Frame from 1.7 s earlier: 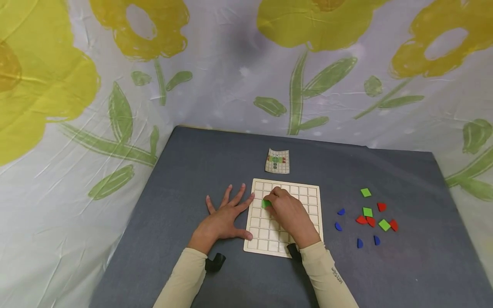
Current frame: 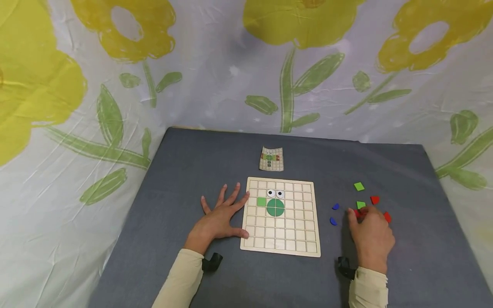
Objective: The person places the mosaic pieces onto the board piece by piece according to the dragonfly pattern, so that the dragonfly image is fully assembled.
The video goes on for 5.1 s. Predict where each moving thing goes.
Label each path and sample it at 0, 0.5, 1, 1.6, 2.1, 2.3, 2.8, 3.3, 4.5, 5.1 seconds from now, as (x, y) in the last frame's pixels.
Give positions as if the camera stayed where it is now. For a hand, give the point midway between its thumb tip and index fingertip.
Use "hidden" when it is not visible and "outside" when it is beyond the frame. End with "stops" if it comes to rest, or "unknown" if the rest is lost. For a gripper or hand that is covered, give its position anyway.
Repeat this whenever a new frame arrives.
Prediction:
red quarter-circle tile: (357, 213) (350, 210) (347, 208) (292, 197) (251, 201) stops
right hand: (347, 211) (343, 210) (338, 209) (283, 196) (243, 202) (242, 203) (242, 204) (244, 203) (293, 198) (322, 200)

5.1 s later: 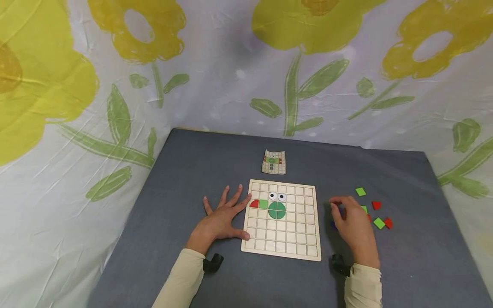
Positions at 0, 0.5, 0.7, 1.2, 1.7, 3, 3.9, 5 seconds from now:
green square tile: (379, 222) (379, 223) (379, 223) (378, 222) (370, 216) (263, 212) stops
right hand: (323, 203) (351, 209) (363, 214) (370, 220) (362, 214) (254, 214) stops

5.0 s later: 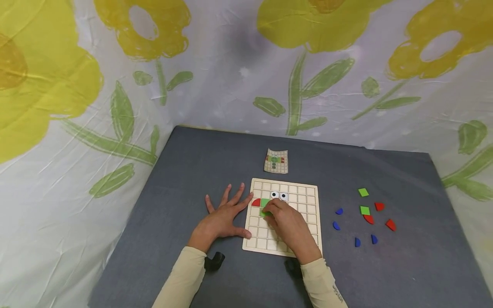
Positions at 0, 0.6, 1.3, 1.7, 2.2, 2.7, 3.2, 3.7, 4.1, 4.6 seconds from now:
red quarter-circle tile: (369, 219) (369, 219) (369, 219) (369, 219) (367, 219) (361, 214) (317, 207) (270, 207) (254, 209) (254, 211)
right hand: (258, 215) (288, 205) (353, 208) (363, 217) (360, 219) (353, 216) (312, 206) (265, 208) (249, 207) (248, 210)

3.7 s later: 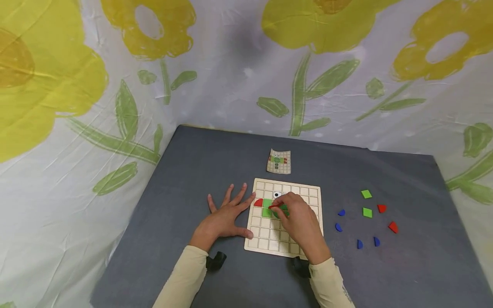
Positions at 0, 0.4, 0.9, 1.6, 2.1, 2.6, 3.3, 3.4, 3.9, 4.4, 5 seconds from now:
red quarter-circle tile: (273, 207) (256, 209) stops
right hand: (267, 208) (251, 207) (250, 210) (251, 210) (252, 211) (275, 205) (323, 201) (328, 201) (356, 203) (360, 210) (355, 213)

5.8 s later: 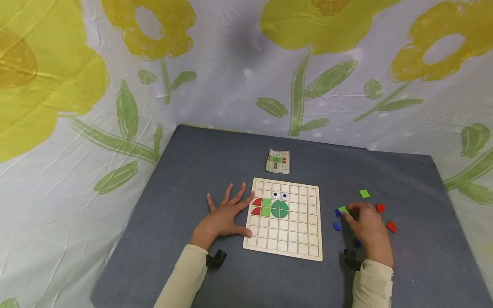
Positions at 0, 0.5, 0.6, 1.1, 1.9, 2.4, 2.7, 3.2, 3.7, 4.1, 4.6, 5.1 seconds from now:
green square tile: (344, 210) (332, 205) (327, 203) (304, 203) (293, 206) stops
right hand: (337, 211) (326, 203) (321, 202) (299, 202) (288, 204) (288, 205) (288, 205) (287, 205) (300, 198) (318, 195) (355, 194) (376, 200)

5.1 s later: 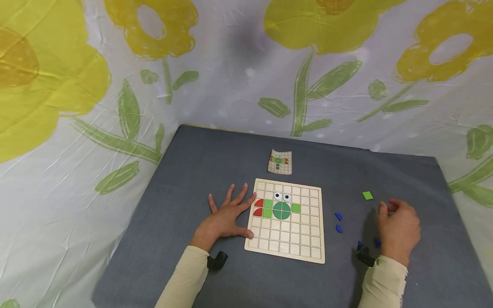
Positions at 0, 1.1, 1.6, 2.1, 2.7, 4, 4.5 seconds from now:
red quarter-circle tile: hidden (383, 209) (375, 207) (344, 202) (314, 205) (304, 209) (304, 210)
right hand: (380, 202) (371, 208) (367, 207) (335, 202) (308, 204) (298, 207) (297, 207)

